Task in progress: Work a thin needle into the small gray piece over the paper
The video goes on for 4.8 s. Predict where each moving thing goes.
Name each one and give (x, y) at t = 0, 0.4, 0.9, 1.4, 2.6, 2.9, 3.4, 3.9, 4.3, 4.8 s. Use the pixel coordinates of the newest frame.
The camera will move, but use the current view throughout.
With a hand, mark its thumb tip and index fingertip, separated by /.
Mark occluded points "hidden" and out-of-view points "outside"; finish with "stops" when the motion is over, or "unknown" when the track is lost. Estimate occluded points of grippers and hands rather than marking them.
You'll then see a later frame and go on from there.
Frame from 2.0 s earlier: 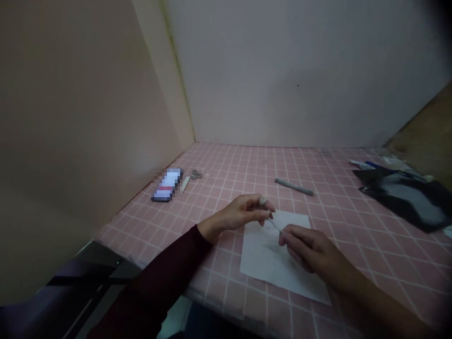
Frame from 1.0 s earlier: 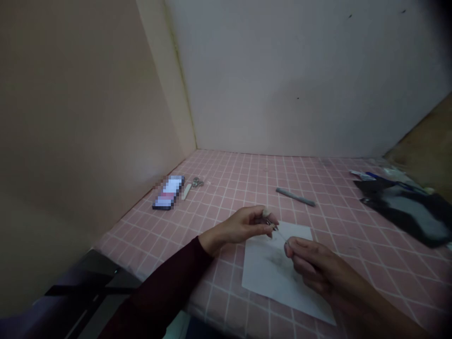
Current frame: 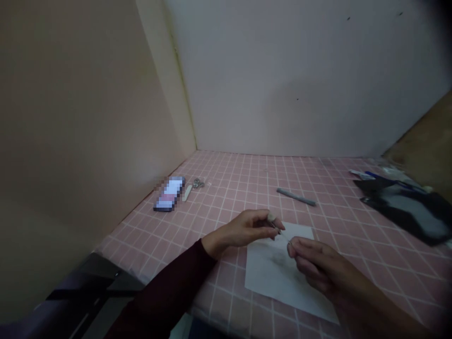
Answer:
small gray ring-shaped piece: (275, 229) (271, 227) (272, 226) (273, 227) (277, 224) (289, 237) (290, 236) (294, 231) (295, 232) (293, 239)
thin metal needle tool: (285, 239) (281, 240) (282, 240) (283, 242) (300, 219) (296, 221) (295, 221) (301, 216) (298, 220) (291, 224)
left hand: (282, 233)/(282, 231) (278, 227)/(274, 230) (278, 226)/(274, 229) (278, 227)/(276, 229) (277, 223)/(282, 213) (287, 234)/(292, 226) (286, 227)/(293, 229) (275, 215)/(284, 220) (273, 217)/(290, 228) (286, 254)/(291, 286)
right hand: (288, 243)/(289, 259) (289, 250)/(288, 260) (290, 252)/(290, 262) (289, 254)/(290, 263) (293, 241)/(289, 224) (289, 243)/(289, 231) (289, 243)/(293, 237) (294, 239)/(296, 230) (293, 240)/(292, 234) (289, 247)/(288, 241)

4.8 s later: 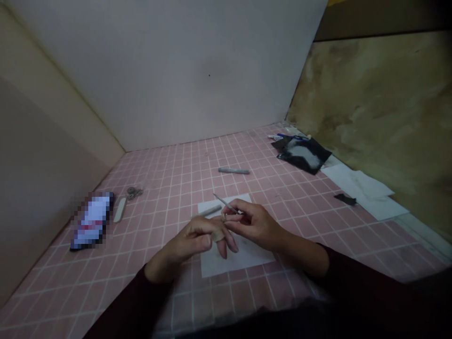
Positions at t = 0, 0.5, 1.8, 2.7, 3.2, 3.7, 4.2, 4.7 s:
small gray ring-shaped piece: (228, 215) (224, 221) (226, 218) (221, 210) (210, 203) (213, 206) (214, 207) (217, 208)
thin metal needle tool: (224, 202) (224, 204) (225, 198) (224, 203) (225, 204) (227, 206) (226, 211) (227, 213)
left hand: (211, 238)/(227, 261) (234, 265)/(245, 273) (248, 265)/(240, 254) (224, 216)/(225, 212) (215, 206)/(216, 199) (213, 207)/(216, 202) (213, 206)/(216, 200) (217, 208)/(218, 208)
right hand: (226, 223)/(225, 217) (227, 226)/(223, 218) (230, 220)/(230, 217) (229, 205)/(229, 217) (234, 209)/(225, 213) (237, 213)/(220, 204) (241, 217)/(218, 209) (243, 213)/(218, 212)

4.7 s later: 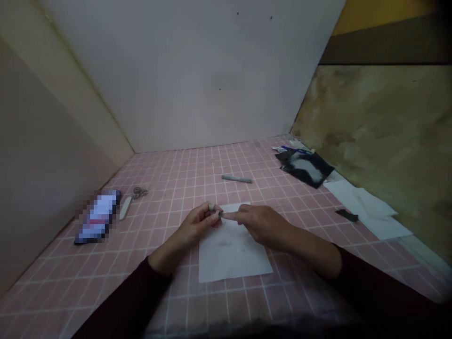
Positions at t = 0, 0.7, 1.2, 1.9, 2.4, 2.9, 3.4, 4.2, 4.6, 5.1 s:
left hand: (219, 213)/(220, 214) (218, 213)/(218, 217) (218, 212)/(215, 220) (218, 215)/(219, 216) (217, 211)/(218, 215) (216, 210)/(218, 212) (217, 209)/(218, 210) (218, 211)/(217, 205) (217, 209)/(218, 209) (215, 208)/(217, 210)
right hand: (244, 221)/(220, 218) (238, 223)/(218, 220) (240, 223)/(219, 217) (236, 224)/(220, 220) (237, 223)/(219, 218) (239, 223)/(219, 216) (240, 223)/(220, 215) (235, 221)/(218, 214) (238, 224)/(219, 215) (239, 223)/(220, 214)

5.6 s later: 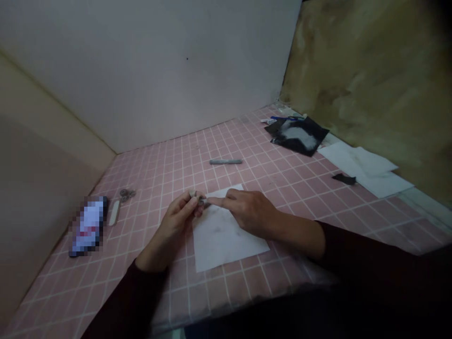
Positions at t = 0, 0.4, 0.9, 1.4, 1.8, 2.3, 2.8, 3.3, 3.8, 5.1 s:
left hand: (200, 199)/(205, 200) (197, 200)/(200, 193) (202, 201)/(202, 194) (201, 203)/(201, 195) (206, 206)/(205, 197) stops

